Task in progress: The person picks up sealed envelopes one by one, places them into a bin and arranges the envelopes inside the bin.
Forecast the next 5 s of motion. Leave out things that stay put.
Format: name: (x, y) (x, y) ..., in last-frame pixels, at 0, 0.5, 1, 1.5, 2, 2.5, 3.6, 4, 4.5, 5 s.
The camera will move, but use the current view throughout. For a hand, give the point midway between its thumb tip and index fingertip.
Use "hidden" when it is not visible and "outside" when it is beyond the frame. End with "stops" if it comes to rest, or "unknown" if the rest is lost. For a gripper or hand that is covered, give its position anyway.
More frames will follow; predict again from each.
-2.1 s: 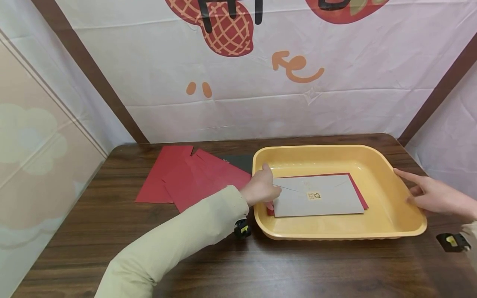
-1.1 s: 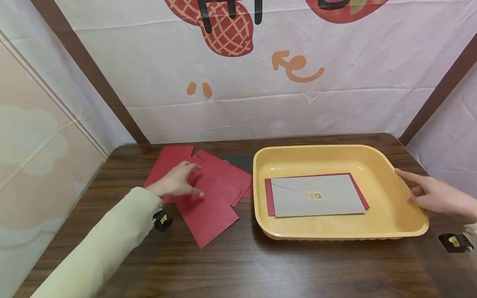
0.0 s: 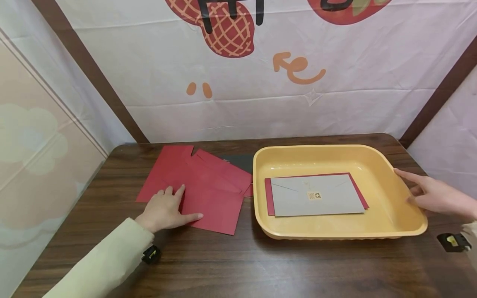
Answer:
red envelope: (201, 208) (197, 210) (192, 217) (191, 214) (192, 213) (193, 212) (194, 192) (220, 189) (246, 188) (285, 190)
left hand: (183, 201) (179, 207) (163, 210) (160, 207) (152, 206) (150, 203) (148, 185) (170, 181) (195, 178) (234, 180)

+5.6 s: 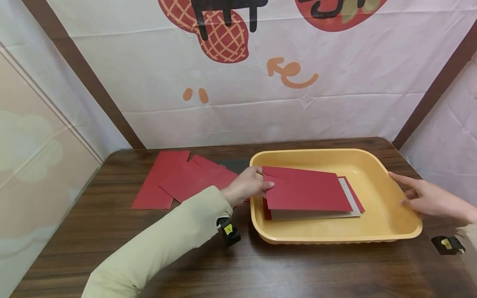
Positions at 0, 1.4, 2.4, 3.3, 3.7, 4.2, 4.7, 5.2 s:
red envelope: (305, 190) (308, 200) stops
left hand: (262, 181) (258, 187) (183, 181) (181, 191) (177, 194) (163, 192) (161, 191) (157, 193)

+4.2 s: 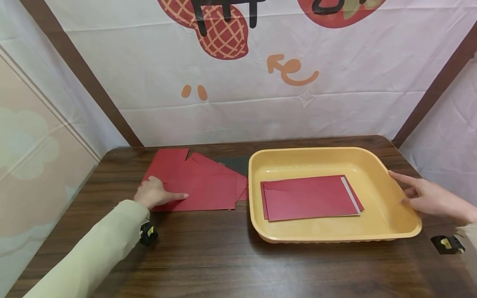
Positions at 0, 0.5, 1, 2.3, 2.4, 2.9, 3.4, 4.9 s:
red envelope: (195, 193) (195, 193) (195, 192) (199, 183) (205, 184) (230, 187) (263, 183) (305, 188)
left hand: (161, 191) (159, 189) (155, 192) (151, 184) (155, 183) (177, 182) (211, 178) (264, 181)

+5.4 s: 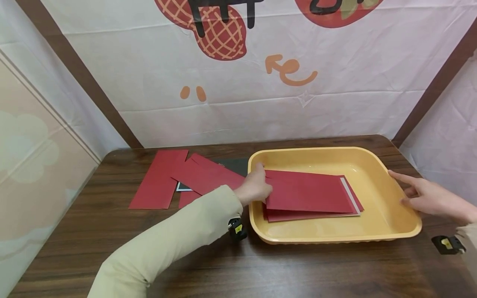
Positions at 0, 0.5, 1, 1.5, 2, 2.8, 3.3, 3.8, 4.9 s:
red envelope: (209, 177) (209, 177) (209, 177) (209, 177) (209, 177) (209, 183) (207, 190) stops
left hand: (258, 178) (260, 188) (258, 187) (247, 164) (207, 172) (199, 188) (198, 194) (176, 187) (169, 194)

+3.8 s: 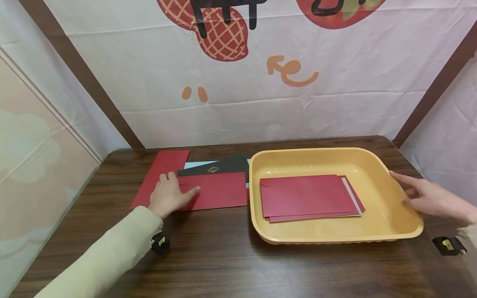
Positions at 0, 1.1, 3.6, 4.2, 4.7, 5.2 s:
red envelope: (209, 190) (208, 191) hidden (261, 179) (295, 183) (303, 186)
left hand: (178, 187) (171, 194) unknown

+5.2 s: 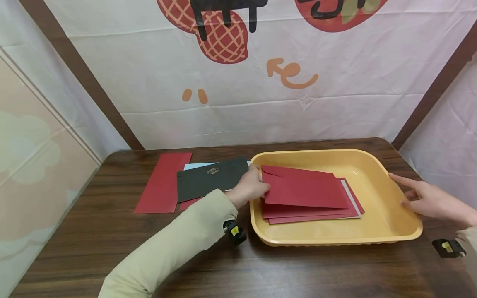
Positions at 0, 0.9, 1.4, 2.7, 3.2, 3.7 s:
red envelope: (303, 188) (305, 195) stops
left hand: (256, 177) (261, 188) (261, 189) (202, 173) (186, 179) (180, 183)

